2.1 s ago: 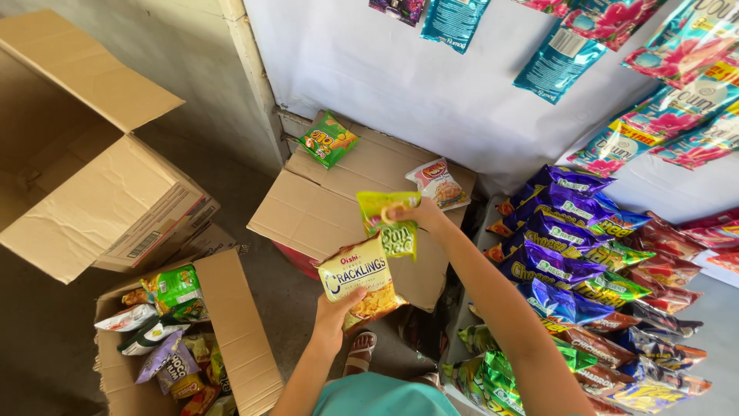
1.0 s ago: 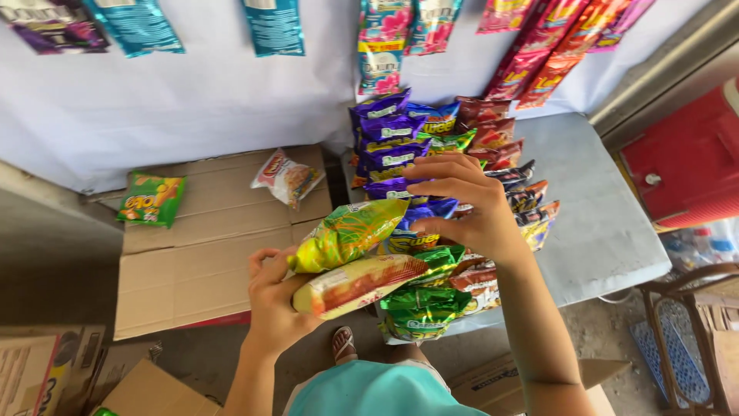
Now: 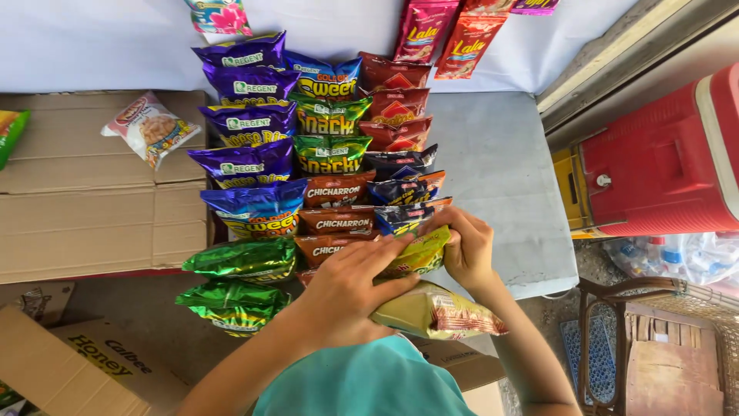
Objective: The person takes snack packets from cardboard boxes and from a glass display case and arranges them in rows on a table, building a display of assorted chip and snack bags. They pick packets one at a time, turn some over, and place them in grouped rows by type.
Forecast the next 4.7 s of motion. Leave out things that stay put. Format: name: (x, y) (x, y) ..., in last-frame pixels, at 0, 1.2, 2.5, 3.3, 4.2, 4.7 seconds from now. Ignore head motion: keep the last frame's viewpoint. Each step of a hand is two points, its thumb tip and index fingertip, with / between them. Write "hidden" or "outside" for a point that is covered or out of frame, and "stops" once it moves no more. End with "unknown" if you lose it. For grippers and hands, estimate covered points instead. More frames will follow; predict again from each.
cream Oishi Cracklings bag: (436, 313) (383, 219) (525, 143) (455, 97) (456, 89) (456, 89)
yellow-green Onion Rings bag: (418, 253) (422, 257) (409, 240) stops
white and red Kirei Yummy Flakes bag: (150, 128) (150, 128) (150, 128) (150, 128) (150, 128) (143, 113)
left hand: (403, 330)/(416, 278) (385, 237)/(367, 212) (414, 235)/(409, 221) (386, 220)/(391, 220) (233, 235)/(242, 226) (27, 175)/(38, 169)
right hand: (444, 235)/(431, 231) (442, 246)/(436, 240) (528, 158)/(540, 137) (462, 100)/(465, 87) (308, 124)/(315, 86) (63, 126)/(56, 96)

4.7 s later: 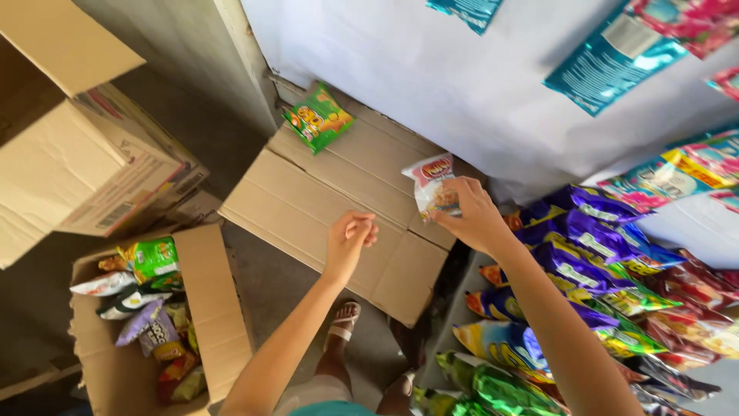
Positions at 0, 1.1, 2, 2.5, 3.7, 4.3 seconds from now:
green Oishi Corn Olé bag: (318, 118) (360, 171) outside outside outside outside
white and red Kirei Yummy Flakes bag: (434, 185) (435, 183) outside outside outside outside
left hand: (368, 222)/(374, 219) (342, 149)/(340, 131) outside outside outside outside
right hand: (434, 215)/(442, 186) (436, 197)/(460, 179) outside outside outside outside

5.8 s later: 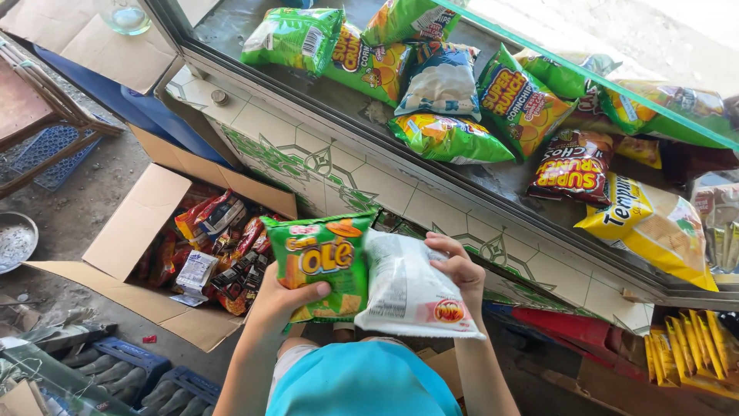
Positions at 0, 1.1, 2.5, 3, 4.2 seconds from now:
green Oishi Corn Olé bag: (321, 265) (323, 306) (305, 311) (196, 310) (191, 303)
white and red Kirei Yummy Flakes bag: (413, 285) (322, 250) (287, 260) (171, 284) hidden
blue Oishi Fishda bag: (441, 82) (441, 82) (443, 107) (242, 255) (236, 265)
blue Oishi Fishda bag: (283, 8) (283, 8) (283, 8) (283, 8) (311, 23)
left hand: (330, 289)/(328, 253) (332, 339)/(325, 284) (313, 337)/(302, 299) (222, 320)/(217, 303) (227, 292)/(224, 283)
right hand: (425, 283)/(431, 266) (504, 127)/(505, 108) (460, 129)/(468, 104) (269, 294)/(289, 314) (306, 53)/(301, 35)

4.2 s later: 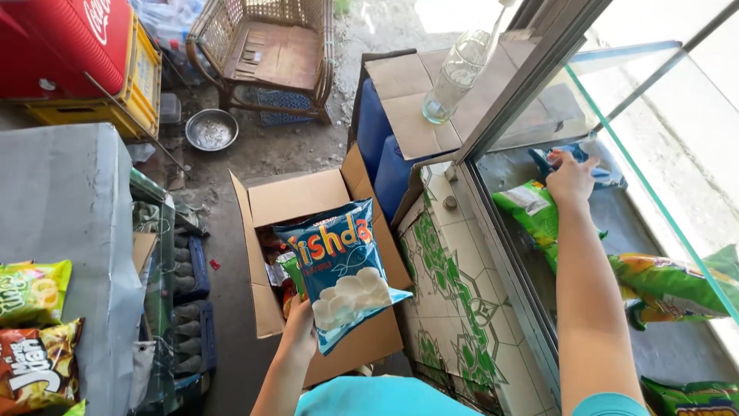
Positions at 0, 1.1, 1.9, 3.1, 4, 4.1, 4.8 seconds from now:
green Oishi Corn Olé bag: (293, 274) (267, 264) (311, 311) (311, 311) hidden hidden hidden
white and red Kirei Yummy Flakes bag: hidden (257, 255) hidden outside hidden hidden hidden
blue Oishi Fishda bag: (341, 272) (301, 251) (324, 248) outside outside outside outside
blue Oishi Fishda bag: (577, 166) (374, 266) (374, 287) (224, 279) outside outside outside
left hand: (322, 295)/(324, 282) (290, 277)/(293, 267) (313, 275)/(308, 257) outside outside outside outside
right hand: (545, 177)/(555, 162) (377, 277)/(367, 263) (380, 278)/(366, 266) (252, 297)/(234, 295) outside outside/(18, 386) (32, 291)/(25, 293)

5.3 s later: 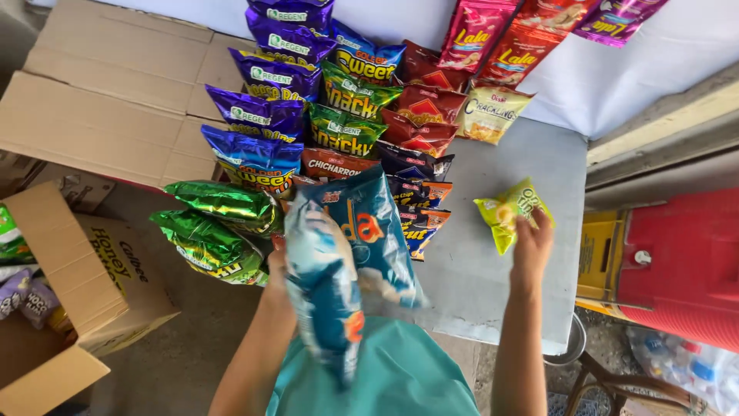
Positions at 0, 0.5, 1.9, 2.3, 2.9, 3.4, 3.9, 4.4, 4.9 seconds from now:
cream Oishi Cracklings bag: (493, 113) (493, 113) (493, 113) (493, 113) (493, 113) (493, 113) (493, 113) (493, 113) (537, 122)
blue Oishi Fishda bag: (323, 289) (386, 266) (364, 294) (425, 329) (392, 292) (375, 297) (455, 278) (517, 176) (553, 92)
blue Oishi Fishda bag: (372, 237) (425, 222) (412, 233) (392, 245) stops
left hand: (306, 262)/(321, 220) (354, 260)/(366, 223) (398, 257)/(428, 253) (422, 285)/(423, 272) (338, 318)/(316, 287) (356, 328)/(329, 301) (415, 324)/(405, 265) (486, 191)/(513, 112) (525, 100)/(523, 48)
right hand: (522, 218)/(533, 207) (429, 279)/(425, 238) (392, 340)/(429, 275) (461, 342)/(442, 297) (397, 306)/(404, 284) (391, 319)/(409, 290) (473, 287)/(474, 274) (523, 192)/(526, 175) (553, 110)/(561, 94)

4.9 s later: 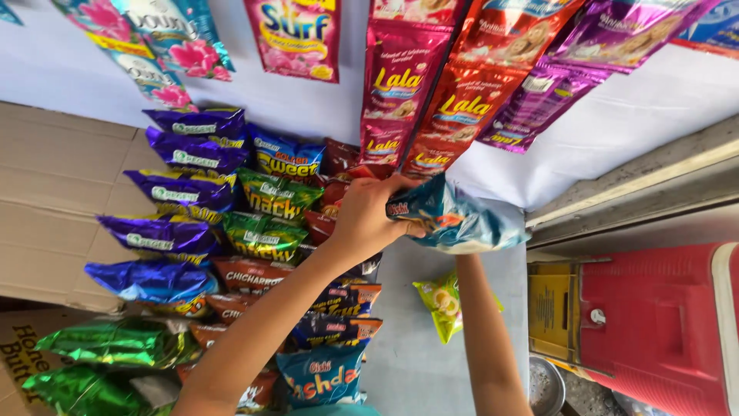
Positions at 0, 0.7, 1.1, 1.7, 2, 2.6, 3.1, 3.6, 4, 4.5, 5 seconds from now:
cream Oishi Cracklings bag: (450, 220) (515, 227) (501, 212) (499, 220) (499, 220) (499, 220) (499, 220) (499, 220) hidden hidden hidden
yellow-green Onion Rings bag: (446, 303) (446, 303) (446, 303) (461, 294) (488, 231) (510, 238) (510, 238) (510, 238) (510, 238) hidden hidden
blue Oishi Fishda bag: (456, 218) (460, 185) (437, 204) (437, 204) (437, 204) (436, 200) (435, 218) (435, 218) (435, 218) hidden hidden
left hand: (427, 234)/(417, 187) (445, 177)/(451, 159) (381, 354)/(384, 353) (324, 362)/(328, 353) (318, 357)/(324, 344) (329, 387)/(329, 341) (307, 411)/(308, 378) outside outside outside outside
right hand: (474, 204)/(479, 189) (527, 250)/(533, 239) (522, 224)/(531, 215) (468, 290)/(489, 262) (492, 233)/(504, 204) (435, 212)/(454, 200) (432, 228)/(461, 218) outside outside outside unknown

